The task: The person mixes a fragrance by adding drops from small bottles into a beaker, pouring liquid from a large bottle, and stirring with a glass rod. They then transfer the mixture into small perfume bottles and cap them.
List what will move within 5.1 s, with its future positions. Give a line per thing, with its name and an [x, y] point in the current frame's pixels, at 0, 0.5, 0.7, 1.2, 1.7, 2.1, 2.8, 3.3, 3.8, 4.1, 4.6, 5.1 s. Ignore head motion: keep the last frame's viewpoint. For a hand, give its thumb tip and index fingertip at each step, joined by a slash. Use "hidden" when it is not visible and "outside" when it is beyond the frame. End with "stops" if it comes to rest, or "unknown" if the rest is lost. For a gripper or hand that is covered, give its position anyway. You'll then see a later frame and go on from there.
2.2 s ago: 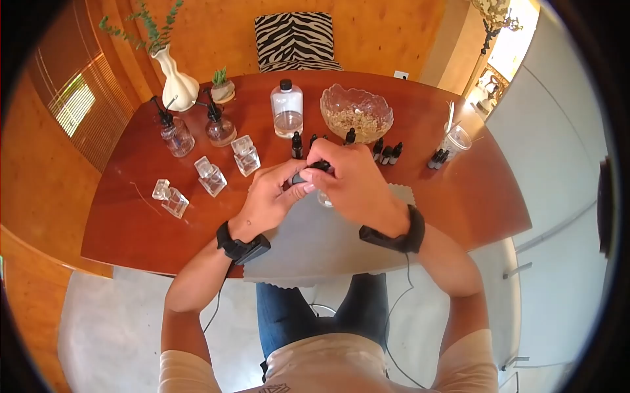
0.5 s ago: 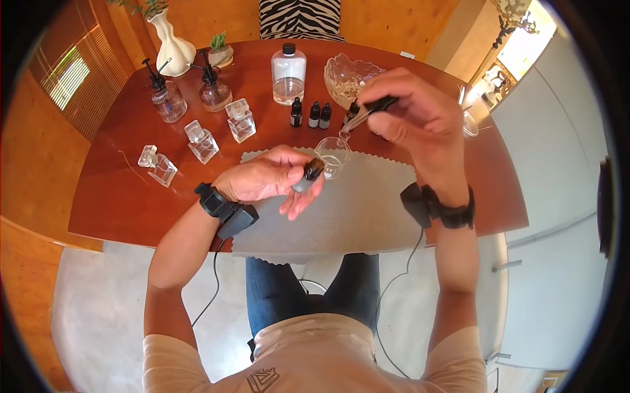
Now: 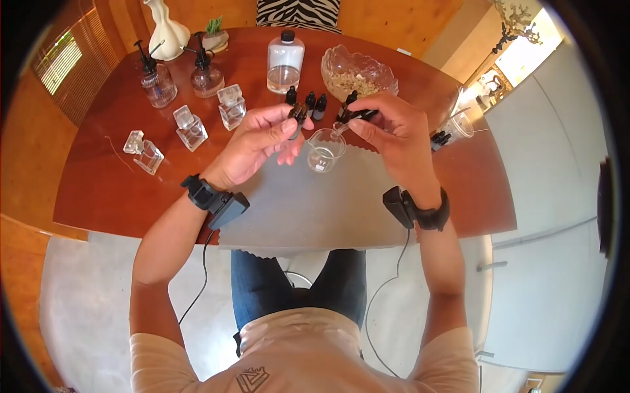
small dark dropper bottle: [294, 122] [311, 139] [305, 138] [295, 142] [294, 145] [291, 141] [455, 139] [454, 155] stops
black dropper cap with glass pipette: [358, 115] [335, 120] [319, 129] [320, 131] [316, 141] [318, 135] [459, 134] [454, 147] stops
small dark dropper bottle: [435, 145] [435, 145] [435, 145] [435, 145] [435, 145] [435, 145] [435, 145] [435, 145] [440, 144] [402, 133] [292, 135] [299, 146]
black dropper cap with glass pipette: [444, 139] [444, 139] [444, 139] [444, 139] [444, 139] [444, 139] [444, 139] [444, 139] [449, 140] [427, 125] [320, 124] [325, 138]
left hand: [294, 118]/[309, 126] [308, 147]/[318, 147] [306, 146]/[318, 145] [307, 149]/[318, 146] [312, 151]/[321, 148] [307, 149]/[318, 145] [292, 114]/[304, 110] [280, 109]/[292, 114] [278, 109]/[289, 113] [293, 124]/[305, 117] [307, 146]/[309, 148] [314, 160]/[315, 161]
right hand: [354, 121]/[356, 107] [325, 129]/[322, 115] [320, 137]/[317, 124] [315, 136]/[324, 131] [319, 131]/[327, 127] [311, 139]/[322, 131] [451, 133]/[451, 133] [454, 151]/[455, 144] [449, 142]/[449, 134] [421, 132]/[418, 127] [310, 130]/[313, 124] [321, 150]/[319, 133]

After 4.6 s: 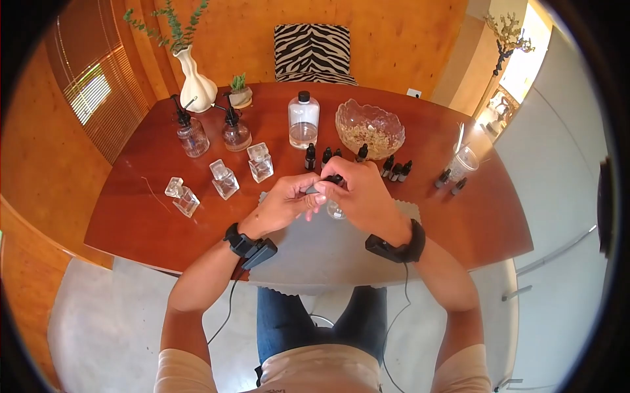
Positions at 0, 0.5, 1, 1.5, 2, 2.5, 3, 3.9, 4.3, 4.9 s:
small dark dropper bottle: [311, 189] [318, 198] [323, 200] [321, 203] [319, 194] [320, 201] stops
black dropper cap with glass pipette: [332, 180] [335, 192] [336, 194] [347, 178] [365, 169] [331, 194] [335, 194] [333, 191] [322, 194] [327, 197]
left hand: [324, 197]/[326, 199] [329, 208]/[331, 210] [326, 206]/[334, 211] [316, 200]/[326, 219] [317, 196]/[325, 207] [323, 204]/[331, 212] [327, 210]/[333, 214] stops
right hand: [326, 184]/[328, 179] [334, 200]/[332, 186] [337, 198]/[332, 186] [357, 181]/[353, 167] [366, 176]/[364, 164] [334, 200]/[329, 188] [326, 200]/[344, 196] [328, 193]/[337, 187] [323, 198]/[338, 191] [326, 203]/[331, 197]

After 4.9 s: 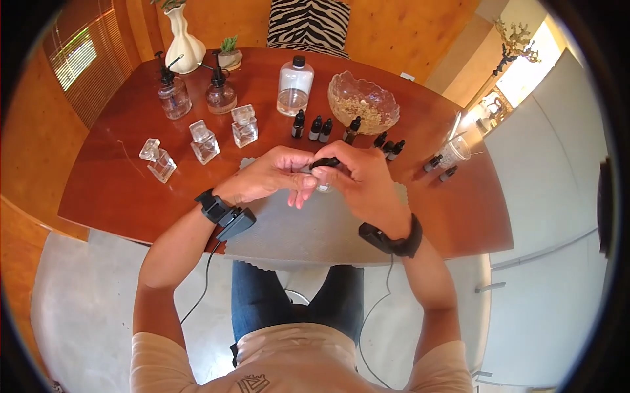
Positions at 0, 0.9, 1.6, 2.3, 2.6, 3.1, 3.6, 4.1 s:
small dark dropper bottle: [308, 170] [301, 196] [292, 189] [276, 199] [261, 208] [270, 193] [276, 198] [280, 195]
black dropper cap with glass pipette: [325, 163] [314, 193] [305, 183] [283, 195] [275, 199] [287, 182] [282, 192] [287, 190]
left hand: [315, 181]/[321, 180] [309, 194]/[315, 205] [306, 193]/[314, 206] [298, 195]/[309, 214] [288, 197]/[298, 224] [292, 184]/[305, 209] [300, 190]/[308, 208] [306, 192]/[313, 207]
right hand: [317, 172]/[323, 166] [321, 199]/[314, 179] [327, 192]/[316, 174] [314, 198]/[305, 184] [320, 207]/[297, 204] [316, 185]/[313, 160] [307, 192]/[303, 173] [314, 179]/[320, 168]

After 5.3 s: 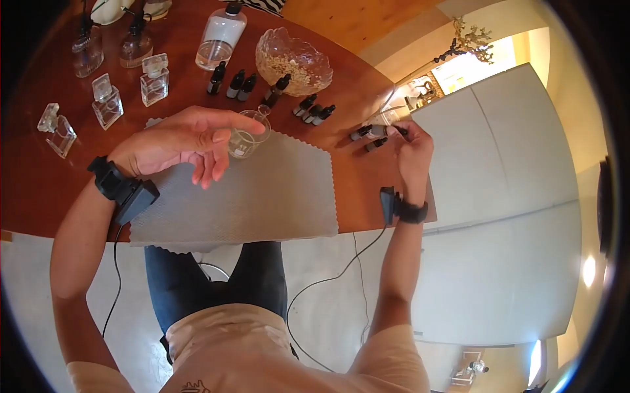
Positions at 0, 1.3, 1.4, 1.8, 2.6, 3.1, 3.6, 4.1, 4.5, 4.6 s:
black dropper cap with glass pipette: [399, 131] hidden hidden [379, 134] stops
small dark dropper bottle: [355, 136] [361, 136] [359, 136] [248, 107] [223, 110] [227, 118] [220, 105] [228, 111] [221, 117] [221, 119]
black dropper cap with glass pipette: [364, 130] [370, 128] [367, 129] [274, 101] [248, 94] [250, 105] [370, 73] [274, 91] [249, 107] [249, 110]
left hand: [233, 139]/[256, 132] [226, 149]/[259, 134] [230, 140]/[260, 131] [228, 102]/[246, 98] [220, 98]/[234, 126] [227, 102]/[235, 137] [215, 91]/[227, 121] [221, 103]/[230, 131] [222, 112]/[232, 136] [225, 111]/[235, 134]
right hand: [389, 129]/[389, 125] [364, 129]/[364, 128] [363, 128]/[364, 130] [267, 112]/[269, 101] [247, 103]/[246, 82] [247, 118]/[243, 100] [344, 78]/[349, 67] [266, 101]/[270, 84] [240, 120]/[244, 99] [236, 119]/[245, 105]

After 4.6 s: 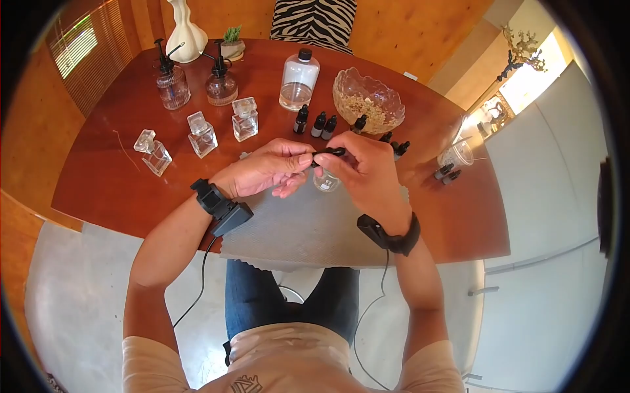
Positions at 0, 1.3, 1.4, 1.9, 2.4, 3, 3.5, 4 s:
small dark dropper bottle: [308, 161] [311, 167] [315, 166] [428, 155] [433, 170] stops
black dropper cap with glass pipette: [331, 153] [332, 163] [335, 165] [447, 155] [442, 161] stops
left hand: [310, 153]/[320, 172] [316, 166]/[316, 183] [319, 165]/[319, 183] [316, 145]/[333, 143] [317, 150]/[332, 148] [302, 137]/[312, 145] [305, 140]/[315, 143] [315, 152]/[322, 152]
right hand: [320, 160]/[327, 147] [322, 173]/[333, 163] [323, 175]/[330, 164] [436, 154]/[436, 154] [438, 162]/[443, 162] [369, 171]/[369, 179] [354, 176]/[353, 183] [358, 173]/[354, 181]

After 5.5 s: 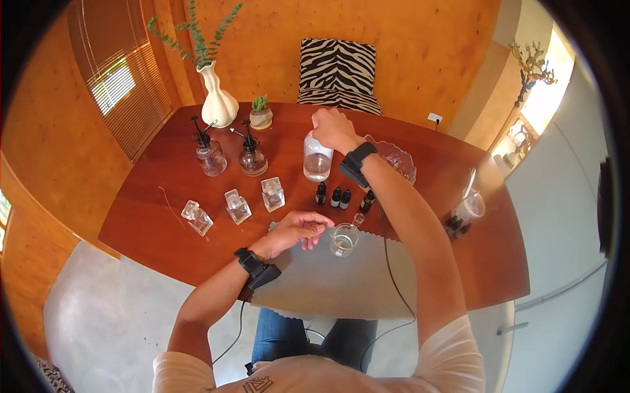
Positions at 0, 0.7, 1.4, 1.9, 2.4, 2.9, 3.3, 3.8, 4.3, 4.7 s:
large clear bottle: [317, 156] [327, 235] [314, 292] [289, 254] [293, 239] [295, 229] [298, 227] stops
black screw cap: hidden [354, 217] [361, 282] [392, 261] [382, 275] stops
left hand: [324, 226]/[332, 225] [346, 273]/[317, 195] [319, 337]/[325, 260] [299, 289]/[298, 229] [297, 274]/[306, 220] [289, 256]/[314, 211] [285, 250]/[319, 209] [287, 244]/[320, 207] stops
right hand: [313, 132]/[319, 128] [357, 232]/[349, 220] [361, 297]/[356, 284] [392, 261]/[387, 254] [378, 276]/[375, 271] stops

